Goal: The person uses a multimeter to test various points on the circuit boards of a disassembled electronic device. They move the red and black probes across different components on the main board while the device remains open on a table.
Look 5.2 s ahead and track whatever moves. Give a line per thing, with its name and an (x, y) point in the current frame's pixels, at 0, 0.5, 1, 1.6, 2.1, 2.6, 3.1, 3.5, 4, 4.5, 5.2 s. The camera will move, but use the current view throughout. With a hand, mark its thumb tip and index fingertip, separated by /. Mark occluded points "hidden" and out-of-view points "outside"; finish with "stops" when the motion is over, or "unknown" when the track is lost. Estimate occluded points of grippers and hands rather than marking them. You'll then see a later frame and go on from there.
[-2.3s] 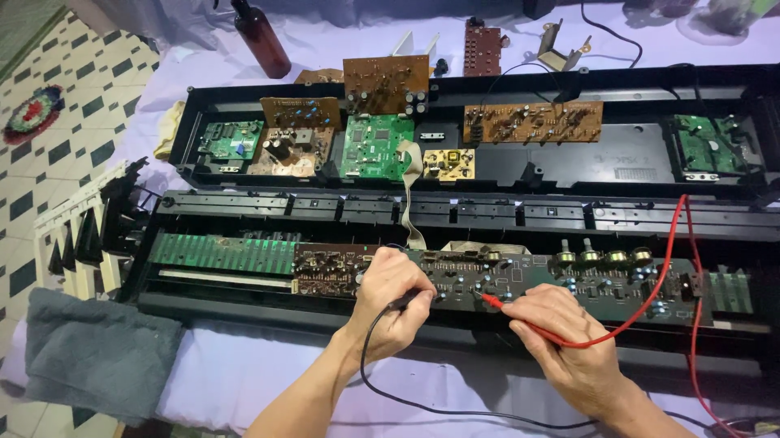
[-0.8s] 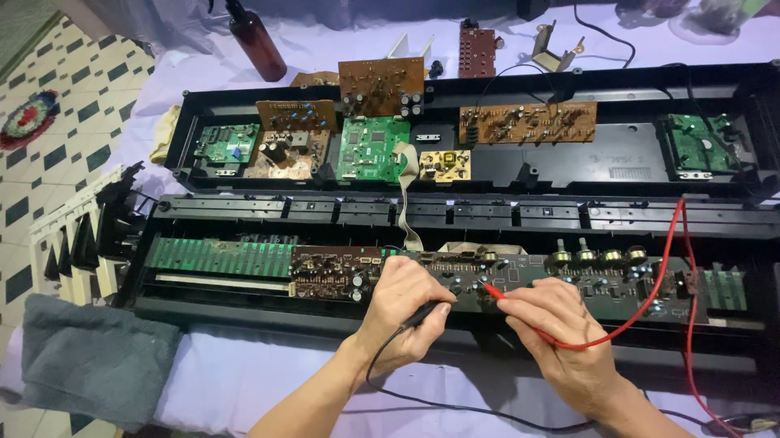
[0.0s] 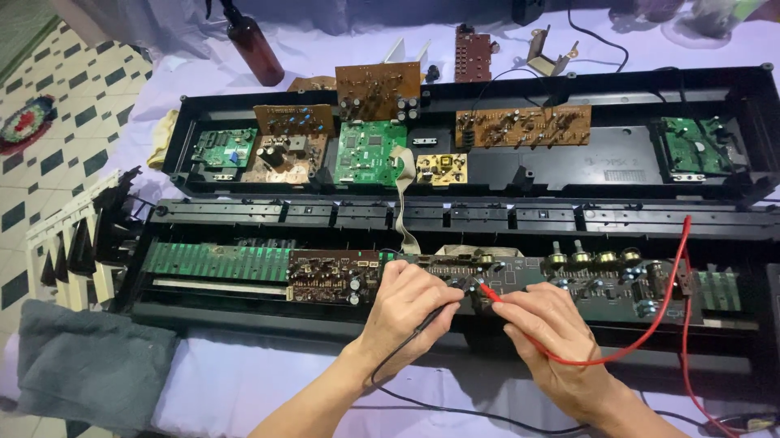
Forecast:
right hand: (513, 329)/(497, 309) (514, 318)/(501, 303) (518, 319)/(503, 300) (517, 317)/(503, 300) (518, 315)/(503, 299) (519, 315)/(504, 299) (518, 312)/(505, 294) (523, 313)/(508, 296) stops

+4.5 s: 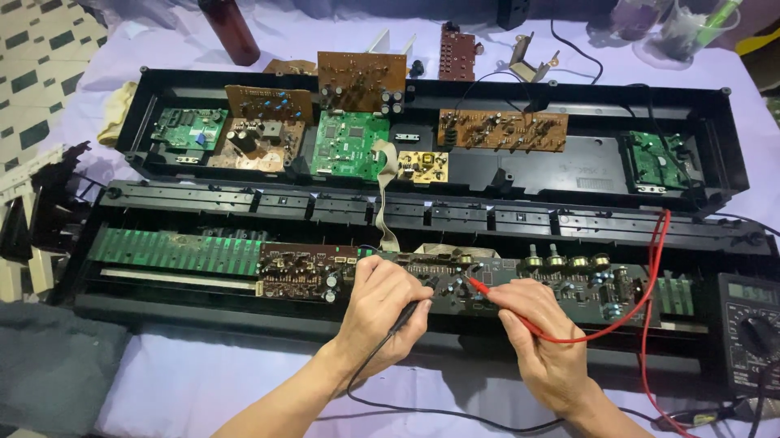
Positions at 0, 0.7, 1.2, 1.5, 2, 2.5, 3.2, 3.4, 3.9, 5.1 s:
red multimeter probe: (487, 292) (487, 291) (485, 290) (485, 291) (484, 293) (487, 300) (489, 304) (487, 304) (481, 307) (487, 311)
right hand: (506, 315)/(490, 299) (503, 315)/(489, 298) (499, 313)/(487, 297) (503, 313)/(487, 297) (503, 314)/(487, 299) (504, 315)/(494, 307) (504, 319)/(493, 314) (499, 321)/(488, 312) (493, 325)/(482, 315) (505, 323)/(492, 321)

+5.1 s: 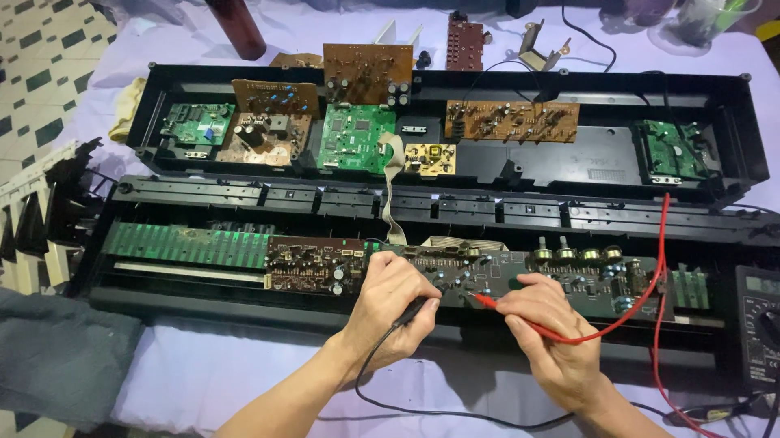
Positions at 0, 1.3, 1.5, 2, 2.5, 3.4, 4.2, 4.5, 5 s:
red multimeter probe: (495, 304) (499, 305) (500, 306) (498, 303) (496, 299) (492, 284) stops
black multimeter probe: (413, 308) (414, 308) (411, 308) (387, 331) (398, 332) (399, 330) (289, 334) (343, 325) (407, 314)
small dark brown circuit board: (316, 265) (316, 265) (316, 265) (316, 265) (316, 265) (316, 265) (316, 265) (318, 268) (333, 252)
left hand: (435, 297)/(433, 302) (434, 298)/(434, 304) (432, 298)/(430, 306) (409, 317)/(407, 325) (418, 319)/(418, 326) (417, 319)/(417, 323) (286, 328)/(320, 339) (322, 280)/(328, 260) (366, 269)/(370, 243)
right hand: (514, 316)/(500, 314) (514, 315)/(502, 314) (516, 317)/(503, 316) (511, 317)/(503, 315) (515, 322)/(498, 308) (508, 305)/(493, 290) (515, 302)/(500, 288) stops

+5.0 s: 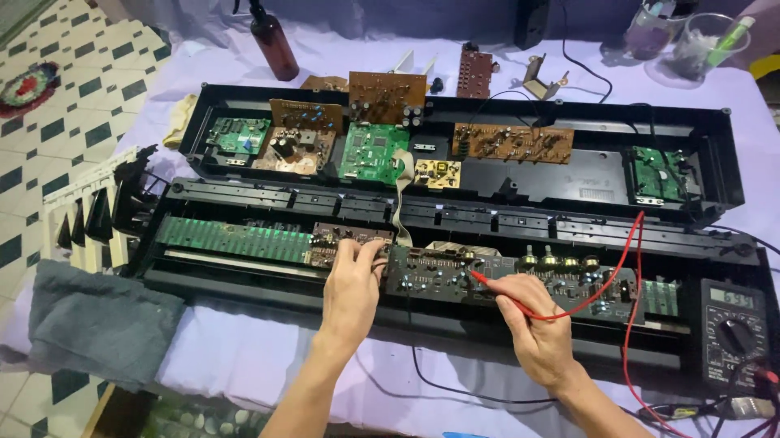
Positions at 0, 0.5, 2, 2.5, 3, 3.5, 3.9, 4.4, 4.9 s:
black multimeter probe: (409, 307) (407, 306) (420, 282) (408, 285) (418, 284) (419, 284) (416, 283) (415, 284) (422, 285)
left hand: (376, 265)/(380, 243) (423, 304)/(406, 272) (430, 292)/(440, 273) (435, 285)/(426, 286) (435, 285)/(435, 278) stops

